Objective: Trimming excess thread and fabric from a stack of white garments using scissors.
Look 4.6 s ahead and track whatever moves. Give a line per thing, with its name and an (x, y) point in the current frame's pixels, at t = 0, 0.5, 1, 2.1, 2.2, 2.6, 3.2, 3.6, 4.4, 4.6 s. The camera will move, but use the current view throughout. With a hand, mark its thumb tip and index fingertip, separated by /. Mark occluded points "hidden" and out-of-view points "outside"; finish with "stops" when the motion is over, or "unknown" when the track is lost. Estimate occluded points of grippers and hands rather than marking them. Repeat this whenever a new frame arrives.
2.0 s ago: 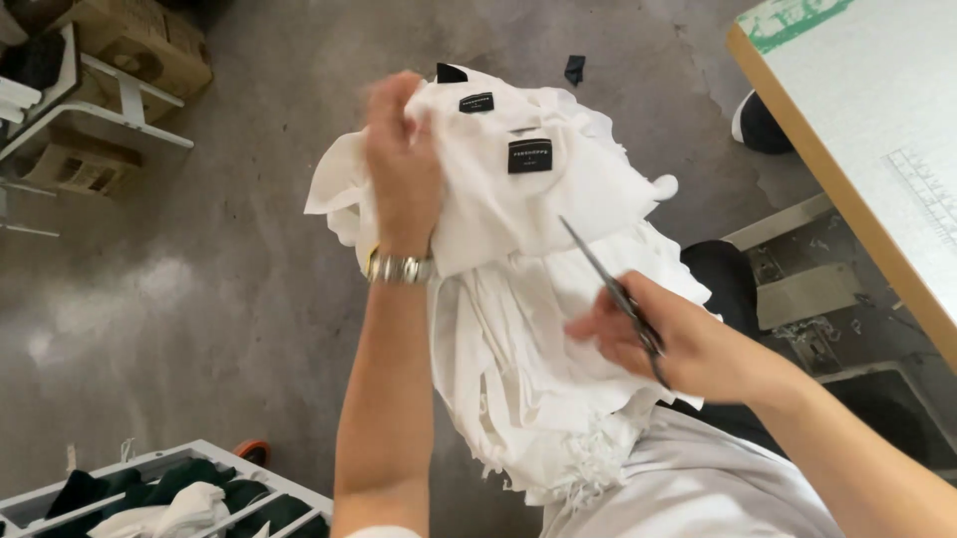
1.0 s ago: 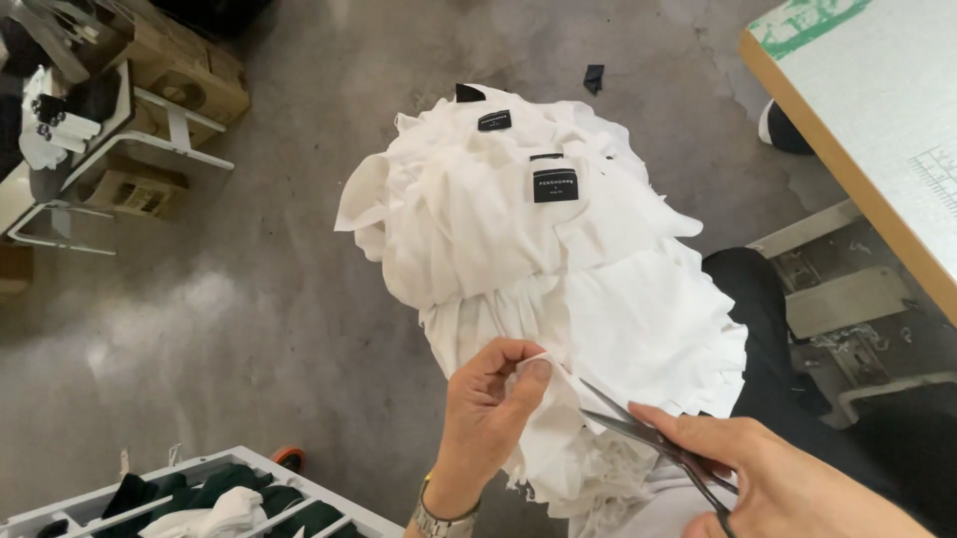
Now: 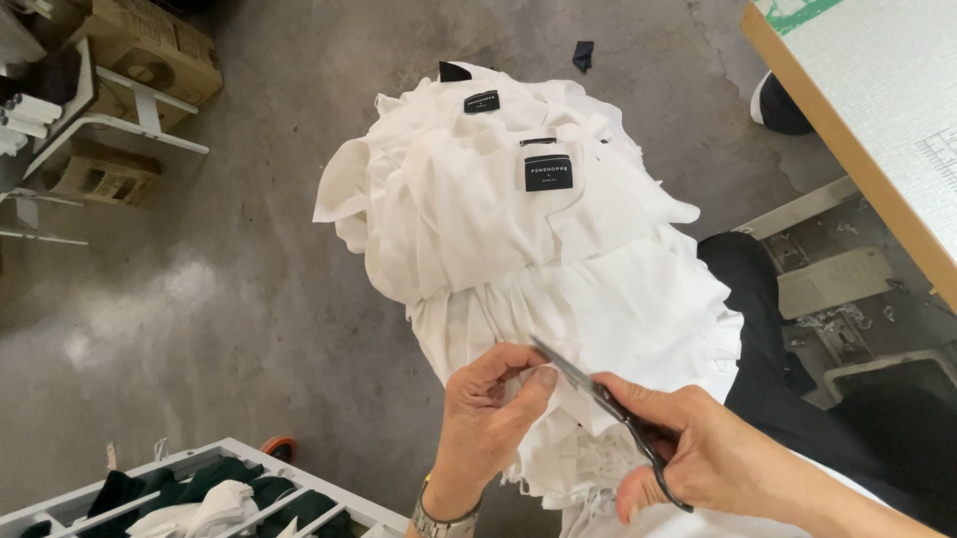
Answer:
dark metal scissors: (610, 405) (620, 320) (670, 317) (588, 166) (590, 148) (671, 194) (613, 284) (655, 210) (617, 249) (660, 243)
white garment with black label: (595, 332) (525, 199) (501, 235) stops
white garment with black label: hidden (544, 351) (553, 346) (556, 312) (562, 320) (571, 328) (553, 332) (572, 329) (568, 342) (573, 345)
left hand: (551, 373)/(554, 370) (428, 112)/(452, 105) (508, 439)/(522, 428) (480, 328)/(486, 264) (473, 329)/(506, 267) (509, 338)/(511, 298) (540, 381)/(518, 320) (511, 317)/(506, 343) (547, 346)/(543, 309) (542, 350)/(539, 328)
right hand: (608, 512)/(581, 392) (612, 371)/(609, 348) (678, 356)/(646, 338) (571, 221)/(584, 201) (576, 199)/(585, 185) (623, 231)/(657, 222) (560, 335)/(580, 311) (609, 264)/(590, 268) (574, 311)/(576, 317) (615, 282)/(603, 281)

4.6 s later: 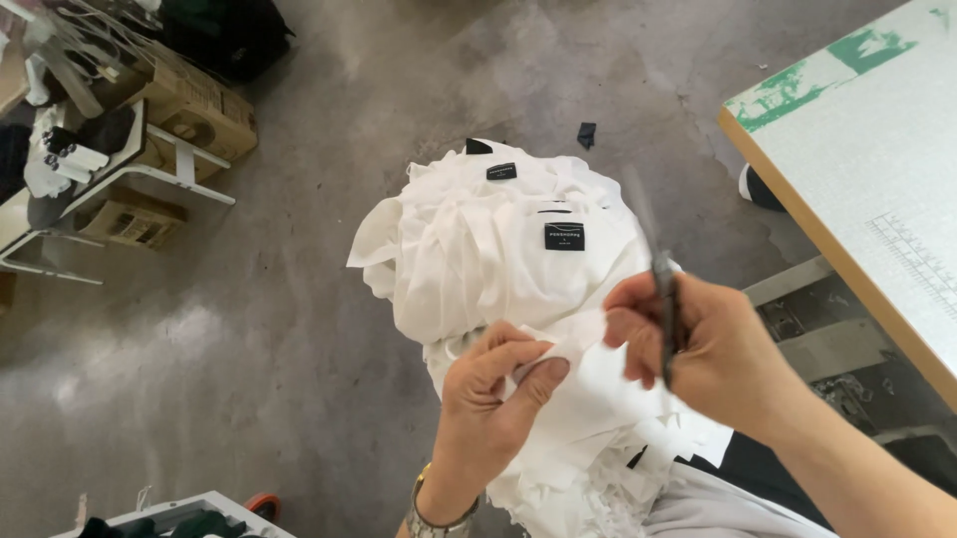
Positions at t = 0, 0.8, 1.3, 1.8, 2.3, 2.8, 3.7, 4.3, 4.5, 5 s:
dark metal scissors: (662, 284) (633, 410) (643, 414) (629, 418) (632, 428) (629, 431) (702, 393) (582, 276) (571, 237) (578, 368)
white garment with black label: (586, 374) (586, 359) (591, 352) (603, 343) (601, 338) (604, 338) (574, 312) (518, 240) stops
left hand: (561, 371)/(559, 353) (555, 371)/(553, 358) (551, 374)/(550, 365) (578, 385)/(570, 375) (576, 384)/(568, 376) (584, 393)/(573, 380) (502, 323)/(499, 306) (498, 303)/(450, 320) (496, 383)/(485, 386) (479, 333)/(488, 323)
right hand: (624, 317)/(614, 317) (645, 499)/(587, 373) (650, 524)/(602, 382) (658, 517)/(592, 385) (645, 532)/(598, 395) (645, 525)/(599, 399) (658, 438)/(647, 365) (576, 309)/(562, 298) (581, 275)/(574, 274) (550, 435)/(542, 341)

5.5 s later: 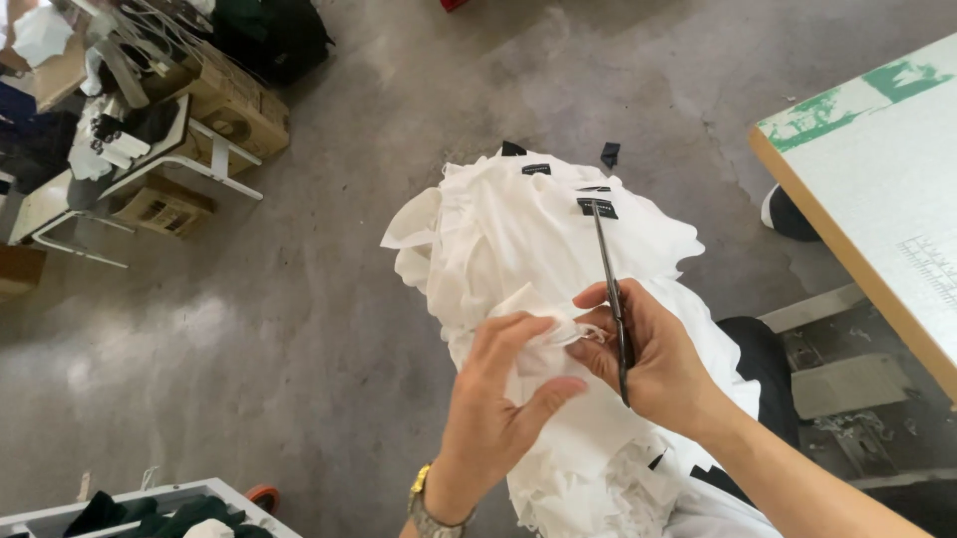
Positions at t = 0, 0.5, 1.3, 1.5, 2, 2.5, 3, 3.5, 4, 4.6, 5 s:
dark metal scissors: (613, 299) (647, 361) (602, 383) (639, 401) (653, 308) (637, 394) (662, 347) (687, 374) (640, 371) (614, 387) (655, 387)
white garment with black label: (576, 351) (585, 347) (593, 334) (531, 228) (549, 211) (537, 211) stops
white garment with black label: hidden hidden hidden (589, 330) (589, 330) (589, 330) (588, 347) (586, 350) (579, 361) (567, 351) (583, 354)
left hand: (579, 387)/(552, 324) (529, 330)/(531, 321) (554, 343)/(553, 339) (438, 172)/(450, 186) (468, 170)/(472, 171) (461, 262)/(461, 269) (583, 411)/(571, 408) (563, 435)/(558, 426) (557, 437)/(552, 453) (532, 410)/(527, 390) (581, 465)/(562, 428)
right hand: (575, 346)/(581, 312) (632, 453)/(611, 305) (577, 455)/(571, 350) (628, 457)/(623, 391) (677, 354)/(653, 290) (615, 435)/(627, 426) (623, 388)/(617, 350) (658, 399)/(627, 361) (619, 401)/(611, 398) (587, 436)/(577, 424) (606, 463)/(579, 393)

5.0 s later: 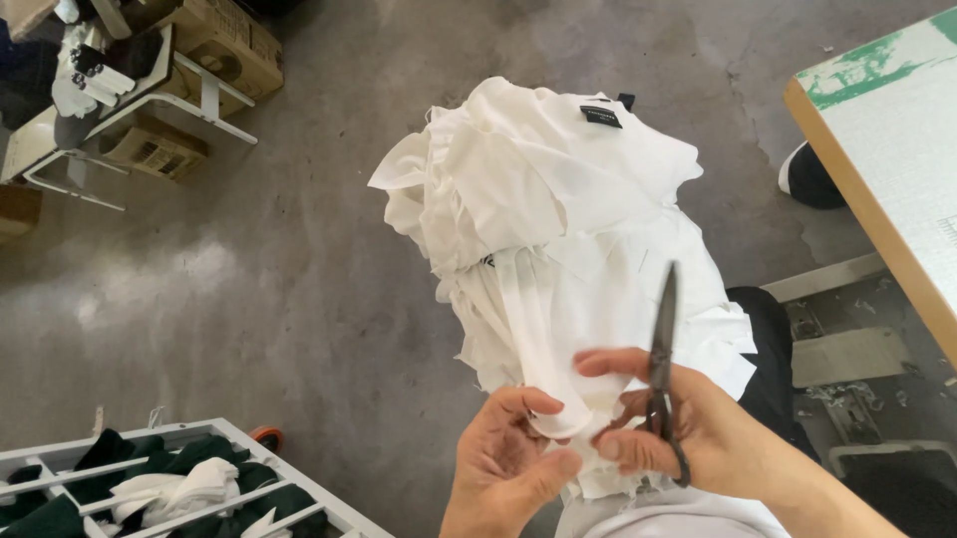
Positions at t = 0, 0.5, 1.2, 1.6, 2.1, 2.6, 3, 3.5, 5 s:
dark metal scissors: (659, 371) (651, 364) (638, 408) (627, 407) (728, 355) (662, 308) (591, 345) (635, 302) (615, 357)
white garment with black label: (583, 329) (580, 318) (592, 309) (591, 306) (587, 295) (520, 190) stops
white garment with black label: hidden hidden hidden hidden hidden (574, 321) (582, 318) (560, 316) (584, 301)
left hand: (575, 453)/(556, 413) (592, 406)/(592, 387) (584, 375)/(588, 375) (583, 374)/(591, 378) (535, 311)/(543, 302) (455, 191)/(455, 209) (523, 371)/(542, 368) (491, 319)/(492, 326) (545, 339)/(550, 340)
right hand: (601, 448)/(577, 372) (612, 406)/(605, 398) (653, 445)/(610, 377) (655, 507)/(590, 380) (681, 409)/(680, 340) (630, 352)/(634, 319) (559, 414)/(587, 358) (602, 352)/(604, 323) (588, 426)/(584, 322)

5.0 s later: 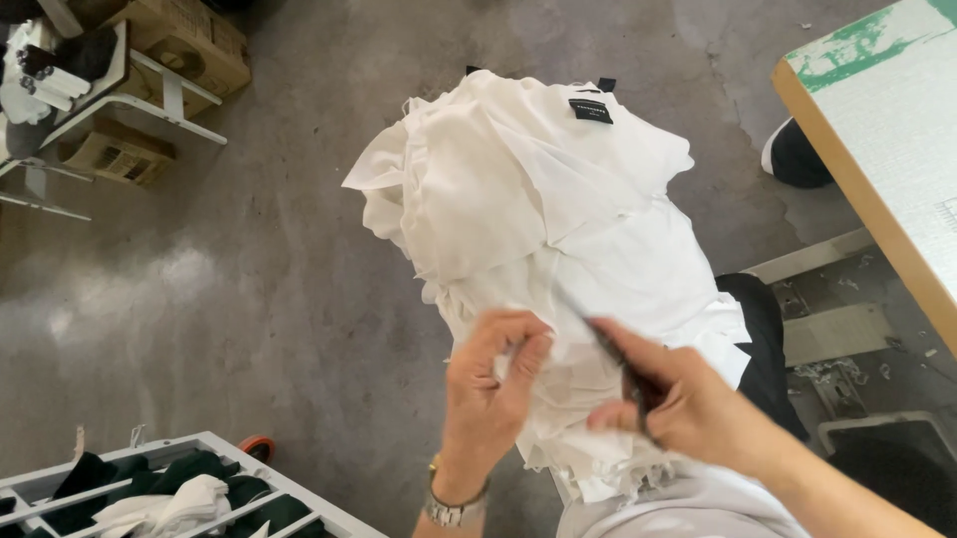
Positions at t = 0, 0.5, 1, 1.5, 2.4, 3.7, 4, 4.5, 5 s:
dark metal scissors: (616, 354) (642, 300) (652, 303) (654, 258) (640, 372) (648, 335) (662, 339) (627, 340) (621, 306)
white garment with black label: (583, 299) (550, 185) (534, 183) (534, 183) (534, 183) hidden hidden hidden hidden
white garment with black label: hidden (576, 319) (598, 312) (584, 297) (631, 281) (554, 199) stops
left hand: (544, 341)/(549, 342) (449, 189)/(448, 204) (617, 344)/(620, 302) (577, 330)/(572, 322) (571, 327)/(577, 323) (602, 400)/(597, 399) (583, 389)/(584, 379) (583, 385)/(591, 376) (586, 373)/(587, 368)
right hand: (592, 429)/(582, 319) (636, 340)/(627, 316) (627, 341)/(634, 325) (619, 315)/(618, 267) (635, 473)/(594, 341) (672, 386)/(631, 357) (651, 374)/(634, 352) (644, 384)/(605, 349) (596, 353)/(610, 339)

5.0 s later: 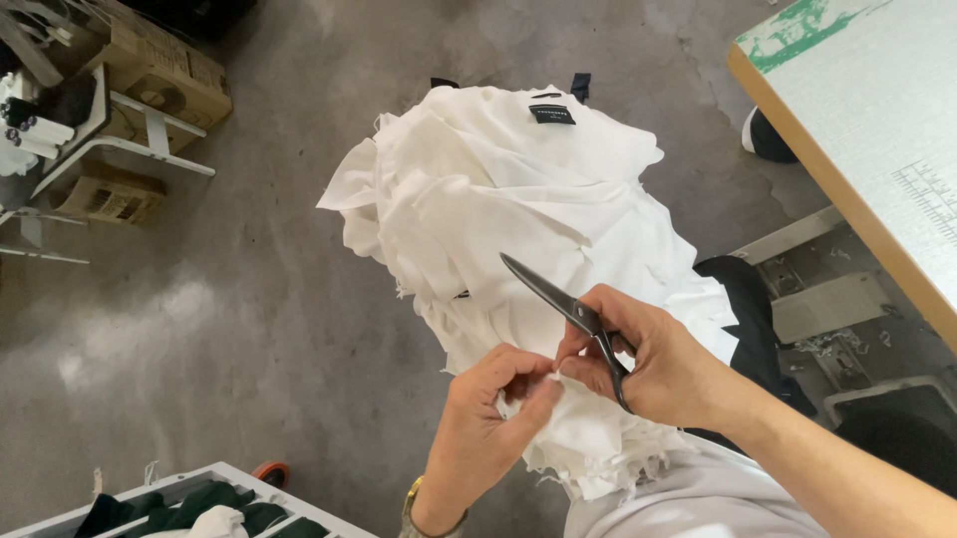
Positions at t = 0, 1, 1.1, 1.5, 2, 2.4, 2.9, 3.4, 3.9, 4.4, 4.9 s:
dark metal scissors: (583, 317) (640, 380) (626, 378) (614, 383) (663, 297) (648, 319) (656, 290) (627, 309) (602, 271) (648, 357) (606, 372)
white garment with black label: (565, 336) (589, 311) (588, 309) (586, 310) (536, 251) (507, 215) (511, 234) stops
white garment with black label: hidden hidden hidden hidden hidden (555, 331) (583, 332) (582, 330) (558, 335) (563, 330) (567, 320)
left hand: (555, 386)/(555, 381) (557, 350)/(559, 338) (556, 353)/(559, 338) (562, 357)/(568, 354) (504, 271)/(500, 263) (423, 148)/(424, 158) (564, 371)/(568, 309) (555, 339)/(553, 358) (582, 351)/(557, 307) (536, 333)/(542, 326) (543, 344)/(548, 346)
right hand: (564, 366)/(575, 351) (646, 493)/(601, 338) (630, 491)/(584, 337) (620, 496)/(577, 350) (634, 367)/(624, 304) (630, 364)/(624, 342) (621, 346)/(643, 325) (638, 366)/(602, 335) (577, 329)/(579, 305) (655, 458)/(619, 318) (606, 474)/(568, 339)

